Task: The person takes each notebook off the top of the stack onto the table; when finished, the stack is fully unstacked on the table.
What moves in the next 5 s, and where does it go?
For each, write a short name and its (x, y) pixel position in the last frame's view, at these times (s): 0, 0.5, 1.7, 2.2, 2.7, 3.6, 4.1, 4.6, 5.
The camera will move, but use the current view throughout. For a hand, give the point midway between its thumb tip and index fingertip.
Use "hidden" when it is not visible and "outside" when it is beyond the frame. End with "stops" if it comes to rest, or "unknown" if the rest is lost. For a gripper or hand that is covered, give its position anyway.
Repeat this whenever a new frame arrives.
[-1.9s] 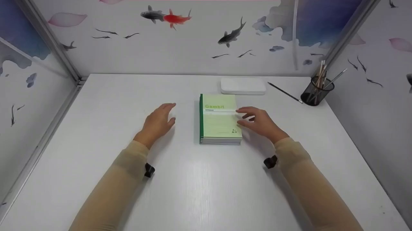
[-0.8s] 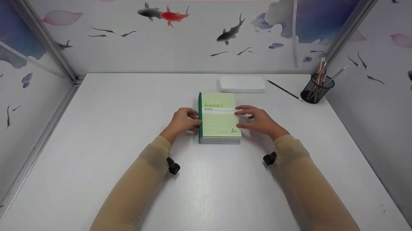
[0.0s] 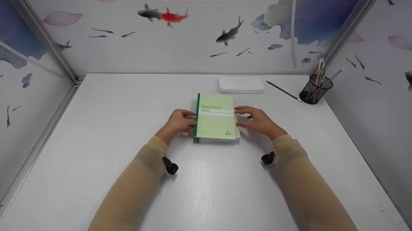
green Gambit notebook: (215, 116) (212, 117) (173, 108) (176, 110) stops
beige Gambit notebook: (237, 130) (237, 130) (237, 130) (237, 130) (237, 130) (237, 130) (237, 130) (218, 116) (216, 115)
left hand: (199, 120) (196, 119) (158, 114) (159, 116) (161, 122) (178, 122) (204, 123) (204, 126) (201, 125)

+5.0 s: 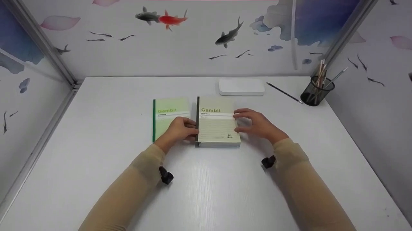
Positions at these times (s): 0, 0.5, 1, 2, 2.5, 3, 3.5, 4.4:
beige Gambit notebook: (216, 119) (216, 118) (213, 119) (173, 107) (138, 110) (124, 118) stops
left hand: (201, 129) (200, 126) (197, 125) (158, 117) (122, 120) (108, 127) (107, 129) (111, 130)

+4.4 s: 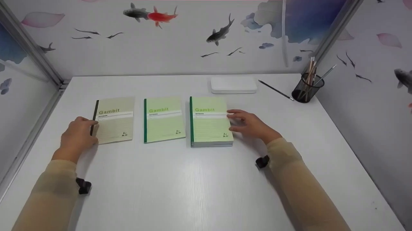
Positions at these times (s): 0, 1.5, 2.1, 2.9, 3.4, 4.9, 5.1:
green Gambit notebook: (210, 119) (210, 119) (210, 119) (211, 119) (214, 119) (245, 114) (251, 114)
left hand: (101, 131) (195, 131) stops
right hand: (231, 123) (231, 123) (232, 119) (230, 118) (233, 118) (265, 113) (271, 113)

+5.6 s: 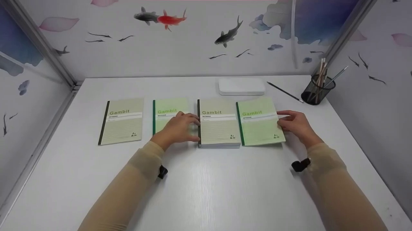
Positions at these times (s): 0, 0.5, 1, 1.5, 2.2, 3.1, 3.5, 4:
beige Gambit notebook: (218, 121) (218, 121) (218, 121) (218, 121) (218, 121) (219, 120) (221, 121) (233, 121)
right hand: (279, 118) (278, 124) (277, 125) (258, 119) (237, 120) (237, 121) (240, 120) (255, 116)

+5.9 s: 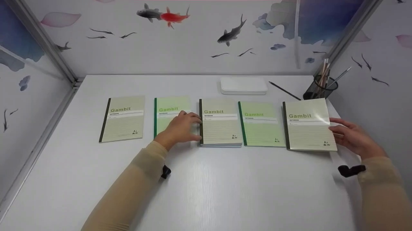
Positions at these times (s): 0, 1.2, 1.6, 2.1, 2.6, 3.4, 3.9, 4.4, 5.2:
beige Gambit notebook: (220, 120) (220, 120) (220, 120) (220, 120) (220, 120) (220, 120) (221, 122) (223, 121) (228, 128)
right hand: (329, 124) (323, 131) (305, 121) (261, 122) (244, 117) (238, 116) (238, 117) (241, 116) (249, 122)

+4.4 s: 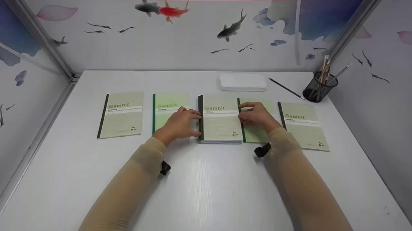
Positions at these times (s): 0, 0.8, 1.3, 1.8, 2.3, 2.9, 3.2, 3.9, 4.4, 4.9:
beige Gambit notebook: (221, 117) (227, 125) (229, 140) (229, 165) (228, 175) stops
right hand: (241, 113) (248, 119) (251, 132) (248, 154) (249, 165) (248, 163) (247, 165) (243, 145) (242, 120) (237, 116)

